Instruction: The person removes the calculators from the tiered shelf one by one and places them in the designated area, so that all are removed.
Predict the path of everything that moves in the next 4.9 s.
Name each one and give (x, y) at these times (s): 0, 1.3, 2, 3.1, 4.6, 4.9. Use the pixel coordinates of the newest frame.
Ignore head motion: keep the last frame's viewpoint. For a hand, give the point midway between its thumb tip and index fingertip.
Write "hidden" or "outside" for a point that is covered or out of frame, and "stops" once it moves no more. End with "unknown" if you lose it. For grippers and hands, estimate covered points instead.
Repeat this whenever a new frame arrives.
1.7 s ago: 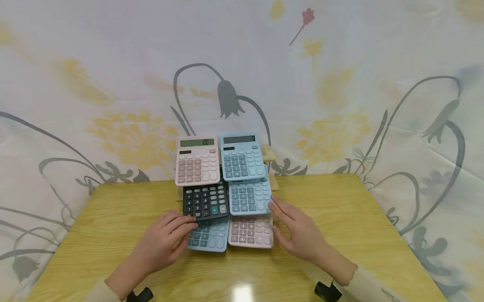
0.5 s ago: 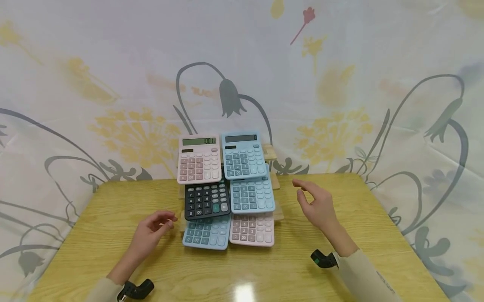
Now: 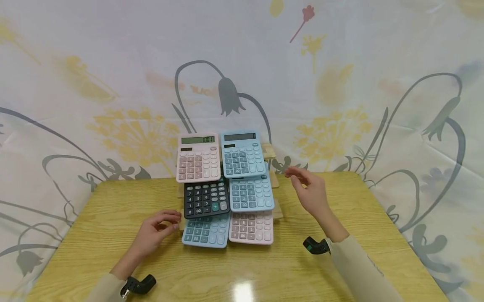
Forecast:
light blue calculator: (242, 154) (242, 154) (242, 153) (243, 153) (252, 157) (258, 156)
right hand: (291, 172) (267, 166) (264, 164) (263, 165) (275, 168) (282, 167)

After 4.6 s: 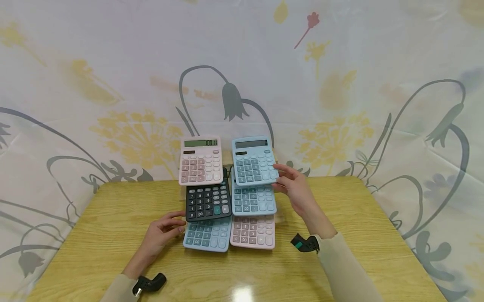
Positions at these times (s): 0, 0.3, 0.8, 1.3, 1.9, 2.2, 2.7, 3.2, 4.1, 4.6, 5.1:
light blue calculator: (254, 160) (260, 160) (281, 157) (297, 162) (307, 174) (306, 182) (303, 191) (298, 196) (293, 196) stops
right hand: (277, 171) (284, 171) (302, 170) (318, 176) (327, 187) (326, 193) (323, 202) (318, 205) (312, 204) stops

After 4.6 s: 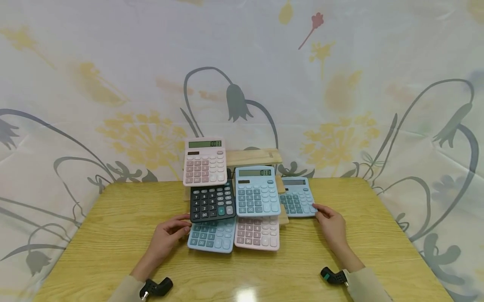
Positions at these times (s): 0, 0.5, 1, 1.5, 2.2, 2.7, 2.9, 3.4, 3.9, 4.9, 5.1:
right hand: (317, 207) (317, 207) (317, 207) (318, 207) (320, 203) (314, 195) (308, 192) (291, 187) (274, 179) (240, 176) (235, 176)

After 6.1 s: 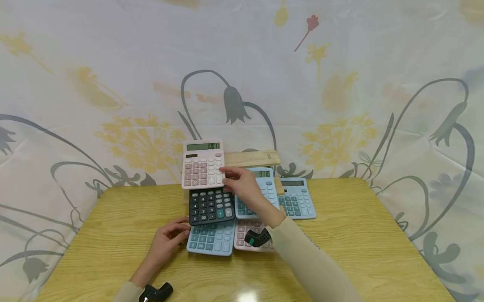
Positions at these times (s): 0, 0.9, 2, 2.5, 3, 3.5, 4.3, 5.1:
pink calculator: (203, 164) (205, 164) (210, 164) (217, 164) (229, 165) (243, 165) (277, 162) (310, 164)
right hand: (223, 174) (226, 174) (232, 174) (240, 174) (252, 176) (266, 177) (298, 175) (331, 178)

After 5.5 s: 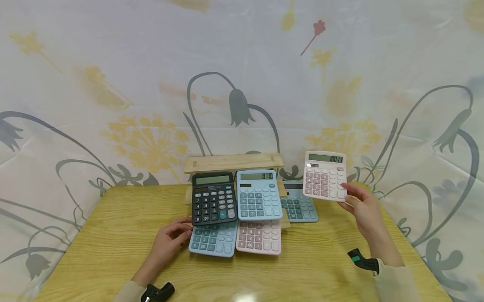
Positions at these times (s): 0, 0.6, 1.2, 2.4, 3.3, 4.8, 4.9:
pink calculator: (325, 175) (333, 188) (335, 197) (334, 197) (330, 198) stops
right hand: (345, 189) (351, 201) (357, 207) (359, 209) (352, 210) (346, 212) (346, 212)

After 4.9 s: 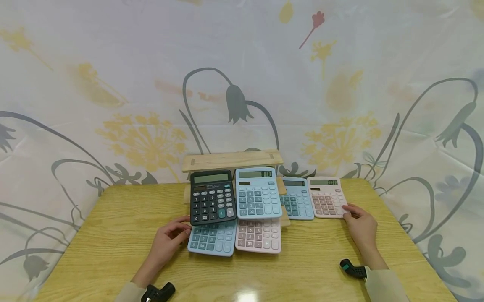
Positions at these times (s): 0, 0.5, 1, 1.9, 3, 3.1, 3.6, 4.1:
right hand: (347, 209) (349, 205) (336, 195) (296, 203) (280, 205) stops

